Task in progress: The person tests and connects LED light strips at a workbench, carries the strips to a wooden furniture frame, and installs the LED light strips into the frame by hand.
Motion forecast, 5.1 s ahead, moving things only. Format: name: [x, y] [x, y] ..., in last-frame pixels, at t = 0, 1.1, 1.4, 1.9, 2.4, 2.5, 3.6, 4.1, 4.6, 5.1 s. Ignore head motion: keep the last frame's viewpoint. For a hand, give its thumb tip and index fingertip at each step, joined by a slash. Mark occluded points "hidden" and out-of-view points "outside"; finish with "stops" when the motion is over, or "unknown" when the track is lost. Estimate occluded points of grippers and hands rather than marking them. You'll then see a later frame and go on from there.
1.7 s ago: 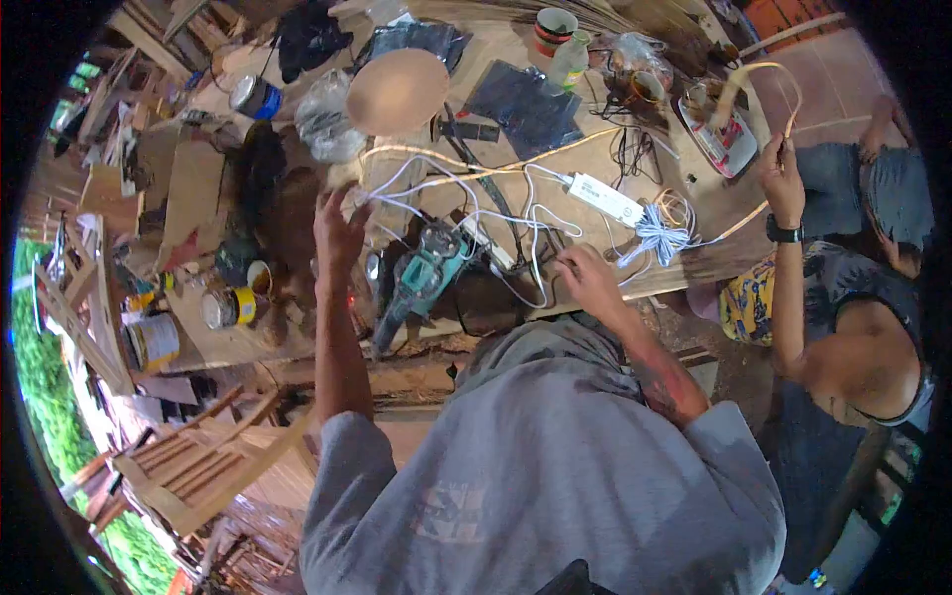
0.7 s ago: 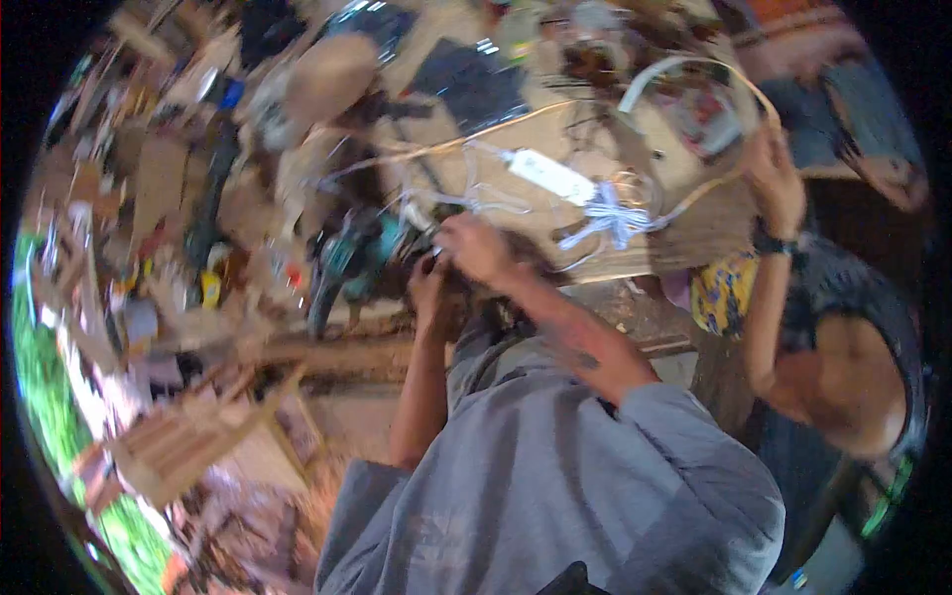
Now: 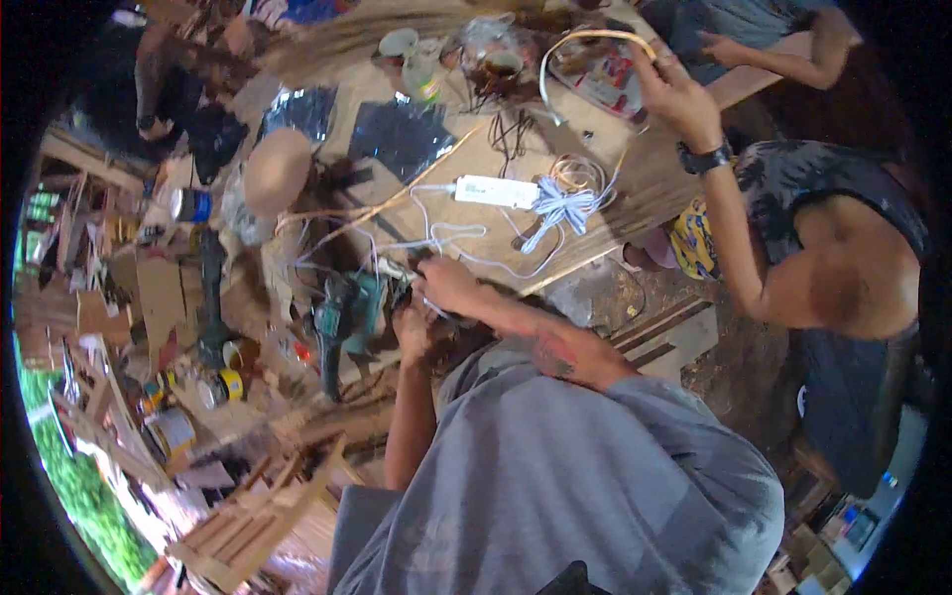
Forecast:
yellow and white LED strip: [640, 45] [640, 45] [640, 45] [640, 45] [640, 45] [640, 45] [640, 45] [455, 183] [451, 193] [443, 217]
white power cord with plug: [431, 302] [416, 298] [417, 297] [416, 301] [416, 296] [414, 292] [419, 293] [462, 322] stops
left hand: [414, 285]/[421, 286] [417, 298]/[425, 298] [423, 298]/[427, 299] [422, 299]/[422, 293] [417, 305]/[423, 299] [414, 305]/[418, 298] [418, 303]/[427, 299] [415, 298]/[415, 296] [415, 323]/[413, 322] [451, 235]/[446, 221]
right hand: [416, 280]/[425, 272] [412, 293]/[423, 288] [415, 294]/[425, 291] [423, 297]/[427, 292] [416, 293]/[424, 291] [414, 293]/[424, 290] [411, 292]/[423, 287] [469, 261]/[474, 255] [462, 246]/[469, 233] [463, 238]/[465, 245]

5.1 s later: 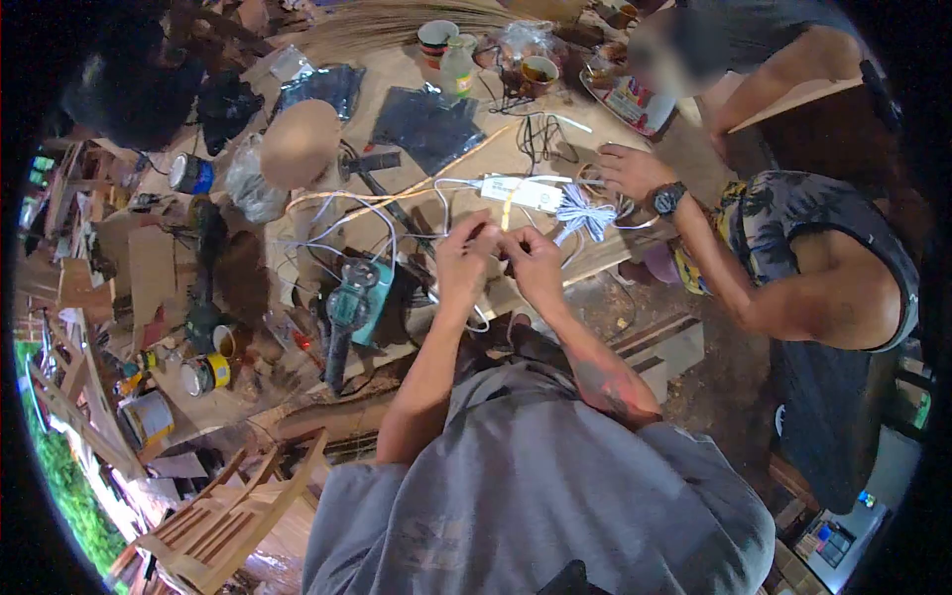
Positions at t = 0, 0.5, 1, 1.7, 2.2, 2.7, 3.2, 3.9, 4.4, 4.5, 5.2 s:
yellow and white LED strip: [509, 205] [572, 192] [608, 221] [462, 214] [425, 221] [566, 190] [580, 199] [572, 187] [586, 215] [591, 220] [608, 237]
left hand: [493, 228]/[486, 213] [491, 245]/[485, 177] [496, 243]/[453, 197] [457, 210]/[432, 188] [437, 232]/[416, 207] [502, 209]/[495, 188] [526, 207]/[525, 182] [560, 207]/[559, 180] [582, 225]/[578, 199] [583, 231]/[583, 207] [599, 250]/[612, 236]
right hand: [500, 232]/[500, 240] [519, 232]/[520, 206] [524, 255]/[522, 241] [491, 217]/[485, 193] [473, 232]/[434, 205] [547, 230]/[536, 183] [566, 233]/[565, 185] [596, 228]/[596, 179] [613, 232]/[625, 204] [616, 242]/[625, 214] [649, 268]/[648, 251]

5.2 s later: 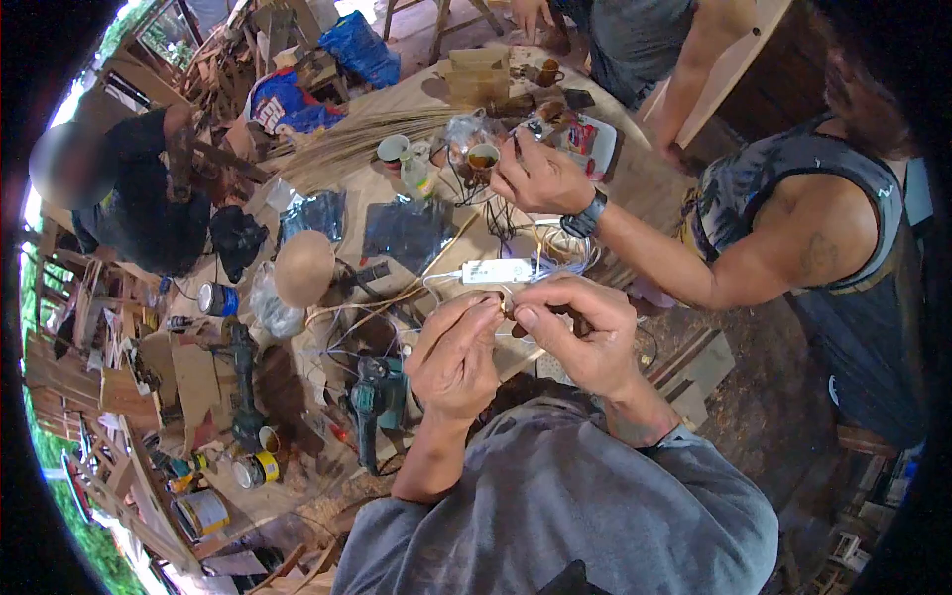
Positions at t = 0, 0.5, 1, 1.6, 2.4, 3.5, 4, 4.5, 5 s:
yellow and white LED strip: [506, 297] [519, 300] [517, 300] [519, 300] [518, 295] [492, 332] [498, 334] [507, 324] [499, 316]
left hand: [491, 310]/[491, 298] [494, 313]/[505, 301] [492, 318]/[504, 300] [489, 320]/[508, 304] [501, 315]/[504, 302] [458, 343]/[478, 331] [478, 340]/[485, 327] [505, 337]/[494, 311] [498, 329]/[487, 301]
right hand: [525, 312]/[521, 300] [527, 313]/[535, 301] [525, 315]/[535, 305] [535, 311]/[536, 299] [531, 310]/[539, 301] [502, 347]/[508, 339] [508, 341]/[514, 334] [520, 330]/[524, 328] [515, 321]/[520, 314]

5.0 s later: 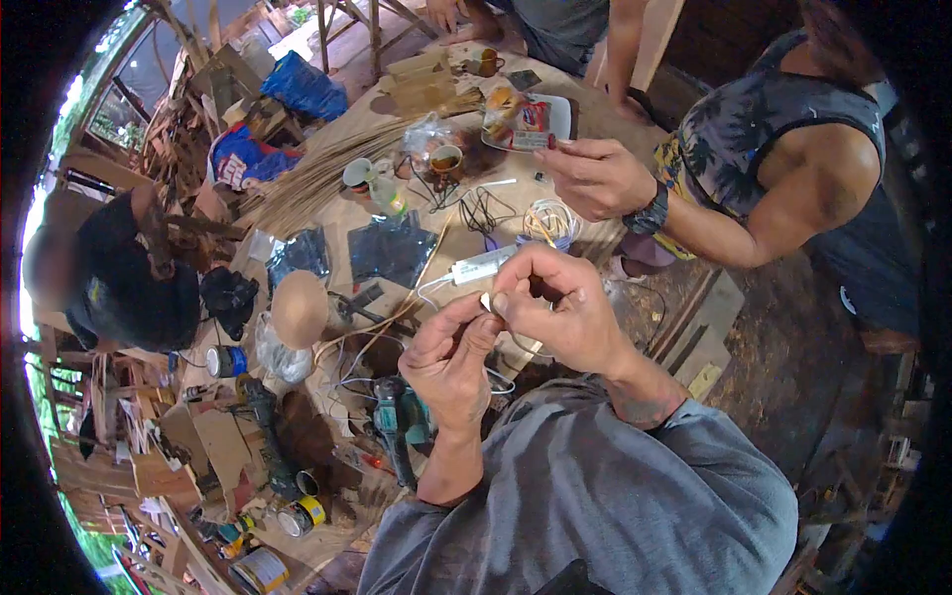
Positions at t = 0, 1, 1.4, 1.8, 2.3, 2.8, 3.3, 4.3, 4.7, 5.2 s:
yellow and white LED strip: [486, 300] [495, 298] [495, 295] [494, 289] [503, 290] [485, 279] [455, 241] [468, 207] stops
white power cord with plug: [503, 385] [503, 385] [503, 385] [503, 385] [503, 385] [503, 385] [503, 385] [479, 387] [465, 380] [462, 438]
left hand: [490, 314]/[472, 290] [485, 311]/[471, 293] [487, 308]/[476, 285] [487, 303]/[470, 282] [496, 295]/[488, 279] [441, 268]/[413, 236] [426, 378]/[413, 371] [452, 375]/[458, 372] [454, 379]/[458, 378] [429, 417]/[424, 411]
right hand: [503, 302]/[506, 294] [495, 298]/[499, 292] [503, 296]/[506, 289] [507, 280]/[496, 273] [493, 268]/[486, 265] [484, 304]/[475, 294] [458, 251]/[448, 249] [456, 365]/[457, 353] [439, 373]/[452, 367] [448, 359]/[447, 340]

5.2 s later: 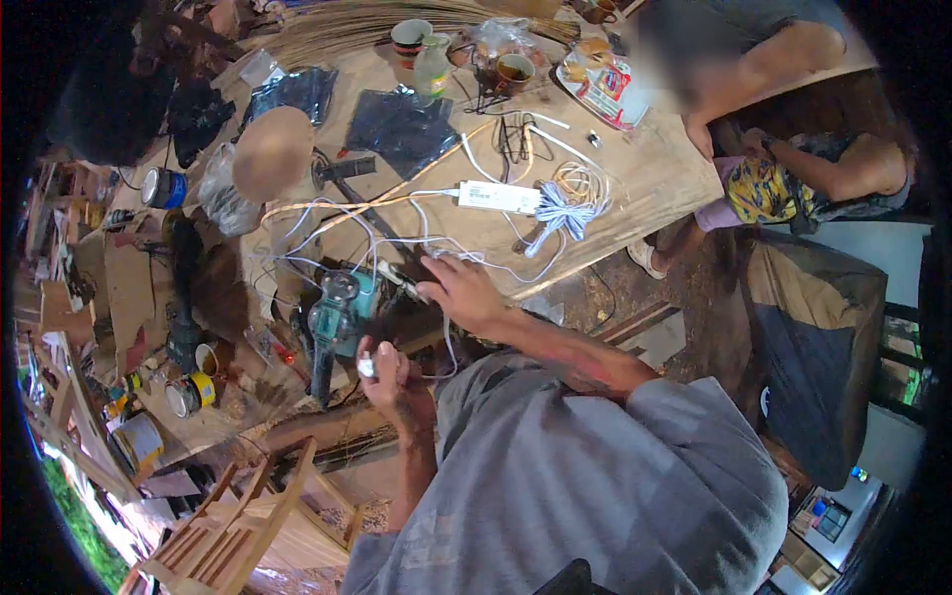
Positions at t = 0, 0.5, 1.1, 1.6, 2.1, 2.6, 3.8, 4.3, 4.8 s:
white LED power supply box: [498, 198] [523, 197] [523, 204] [494, 210] [491, 216] [492, 219] [482, 220] [481, 219] [485, 249]
bundle of blue-white wires: [561, 214] [564, 214] [564, 217] [534, 216] [534, 220] [537, 227] [544, 222] [546, 220] [575, 226]
white power cord with plug: [402, 372] [497, 201] [381, 238] stops
left hand: [382, 343]/[377, 331] [531, 205]/[530, 172] [529, 218]/[541, 187] [507, 224]/[515, 194] [503, 230]/[506, 200] [500, 233]/[515, 201] [499, 228]/[505, 207] [503, 230]/[502, 209] [531, 245]/[528, 223]
right hand: [427, 282]/[433, 258] [548, 209]/[554, 199] [562, 233]/[567, 220] [533, 220]/[536, 209] [531, 226]/[533, 217] [531, 230]/[533, 221] [534, 231]/[534, 222] [539, 231]/[536, 218] [565, 243]/[562, 231]

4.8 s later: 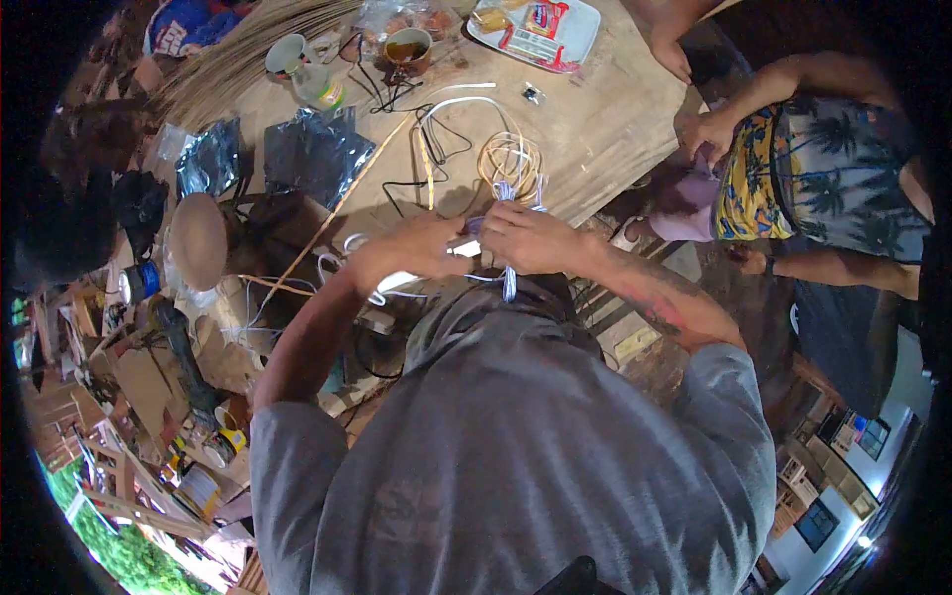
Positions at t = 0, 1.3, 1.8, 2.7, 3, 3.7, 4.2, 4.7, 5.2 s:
white LED power supply box: [424, 265] [433, 266] [429, 275] [448, 326] [453, 326] [433, 301] [425, 286] [405, 285] [395, 272]
bundle of blue-white wires: [510, 223] [506, 232] [532, 254] [526, 267] [531, 267] [506, 240] [500, 231] [485, 233] [478, 217]
left hand: [461, 262]/[459, 229] [446, 272]/[449, 239] [452, 276]/[458, 247] [480, 328]/[469, 284] [479, 327]/[470, 285] [462, 302]/[452, 255] [452, 282]/[448, 247] [429, 275]/[425, 244] [424, 271]/[412, 235]
right hand: [499, 249]/[493, 238] [510, 271]/[513, 259] [505, 293]/[499, 301] [515, 305]/[510, 306] [517, 305]/[514, 307] [499, 273]/[496, 277] [489, 261]/[487, 269] [512, 243]/[507, 253] [467, 253]/[459, 253]

